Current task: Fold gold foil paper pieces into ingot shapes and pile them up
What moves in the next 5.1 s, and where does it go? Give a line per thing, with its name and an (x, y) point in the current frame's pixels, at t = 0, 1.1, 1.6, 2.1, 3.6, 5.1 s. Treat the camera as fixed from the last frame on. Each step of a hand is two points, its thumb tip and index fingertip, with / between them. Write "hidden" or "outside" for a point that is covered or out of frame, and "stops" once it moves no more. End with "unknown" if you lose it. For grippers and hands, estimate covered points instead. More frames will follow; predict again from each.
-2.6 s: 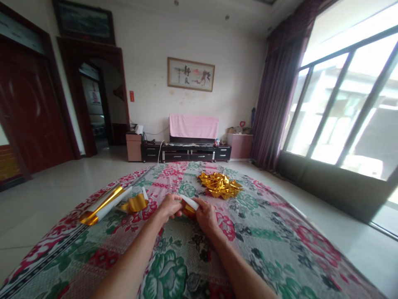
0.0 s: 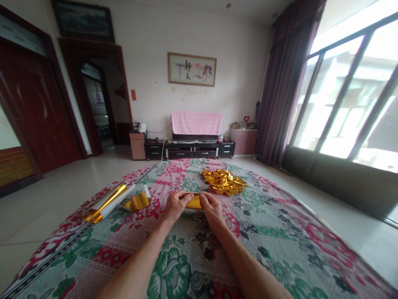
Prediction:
small gold foil paper piece: (194, 202) (196, 202) (196, 201) (196, 202) (196, 211) (196, 210)
left hand: (193, 195)/(192, 198) (193, 196)/(193, 198) (191, 195)/(192, 200) (190, 194)/(192, 200) (190, 203)/(190, 206) (191, 203)/(190, 205)
right hand: (201, 195)/(197, 194) (202, 194)/(199, 194) (203, 194)/(199, 194) (203, 194)/(199, 195) (202, 204)/(202, 207) (202, 212)/(202, 209)

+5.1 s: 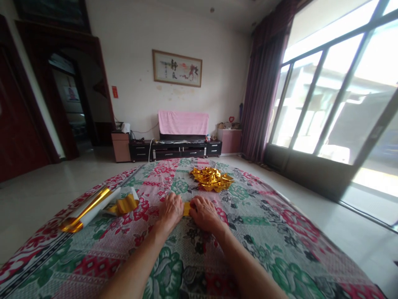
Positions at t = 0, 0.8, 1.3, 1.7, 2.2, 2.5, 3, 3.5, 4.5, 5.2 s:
small gold foil paper piece: (187, 208) (185, 207) (186, 209) (184, 209) (187, 207) (186, 206) (189, 198) (188, 199) (190, 200) (189, 203)
left hand: (181, 202)/(180, 204) (188, 210)/(181, 207) (181, 213)/(180, 207) (176, 213)/(180, 203) (180, 207)/(180, 203) (181, 205)/(182, 199) (183, 199)/(185, 185) (181, 200)/(184, 198) (183, 204)/(188, 202) (184, 198)/(185, 193)
right hand: (192, 209)/(192, 207) (194, 209)/(191, 206) (194, 209)/(191, 207) (194, 209)/(192, 205) (194, 210)/(193, 203) (195, 206)/(192, 202) (196, 200)/(197, 190) (196, 202)/(196, 189) (196, 197)/(195, 190) (199, 192)/(197, 188)

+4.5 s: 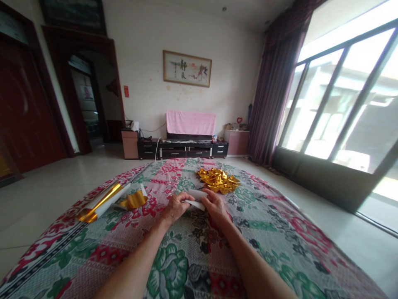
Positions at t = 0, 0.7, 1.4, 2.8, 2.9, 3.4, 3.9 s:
left hand: (189, 203)/(194, 201) (191, 198)/(192, 192) (192, 199)/(191, 189) (191, 202)/(198, 193) (193, 205)/(200, 197) (197, 203)/(198, 204) (196, 202)/(196, 192)
right hand: (202, 197)/(202, 191) (205, 193)/(203, 189) (199, 198)/(200, 189) (204, 196)/(203, 201) (203, 197)/(204, 202) (200, 199)/(199, 202) (198, 200)/(196, 202)

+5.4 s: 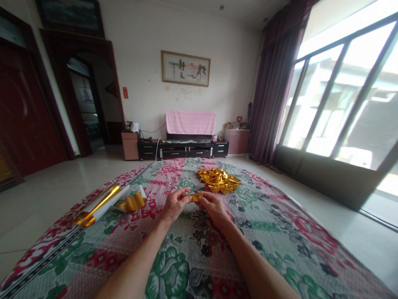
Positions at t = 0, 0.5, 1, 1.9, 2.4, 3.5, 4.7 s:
small gold foil paper piece: (195, 199) (194, 199) (194, 198) (194, 206) (193, 206) stops
left hand: (191, 197)/(190, 188) (190, 197)/(189, 193) (189, 197)/(190, 196) (186, 203)/(188, 205) (187, 203)/(188, 202) (186, 207)/(189, 205) (181, 208)/(187, 201)
right hand: (199, 197)/(196, 196) (199, 197)/(196, 196) (200, 195)/(197, 195) (202, 203)/(198, 205) stops

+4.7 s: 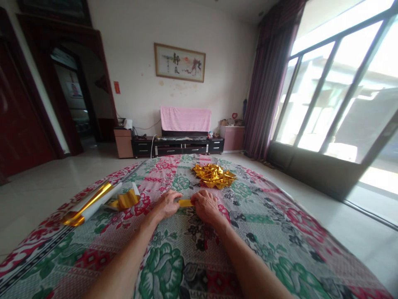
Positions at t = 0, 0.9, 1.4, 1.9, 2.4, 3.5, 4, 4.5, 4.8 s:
small gold foil paper piece: (185, 203) (188, 195) (189, 192) (189, 193) (186, 191) (190, 197) (190, 200) (189, 200) (187, 197)
left hand: (176, 204)/(182, 197) (182, 198)/(184, 198) (183, 194)/(184, 188) (184, 190)/(186, 190) (181, 194)/(185, 188) (188, 192)/(187, 190) (189, 193)/(189, 192) (189, 194)/(189, 190) (186, 193)/(186, 190)
right hand: (196, 201)/(193, 201) (199, 196)/(195, 196) (200, 192)/(196, 192) (198, 194)/(195, 194) (195, 197)/(192, 199) (195, 192)/(194, 186) (192, 192)/(192, 191) stops

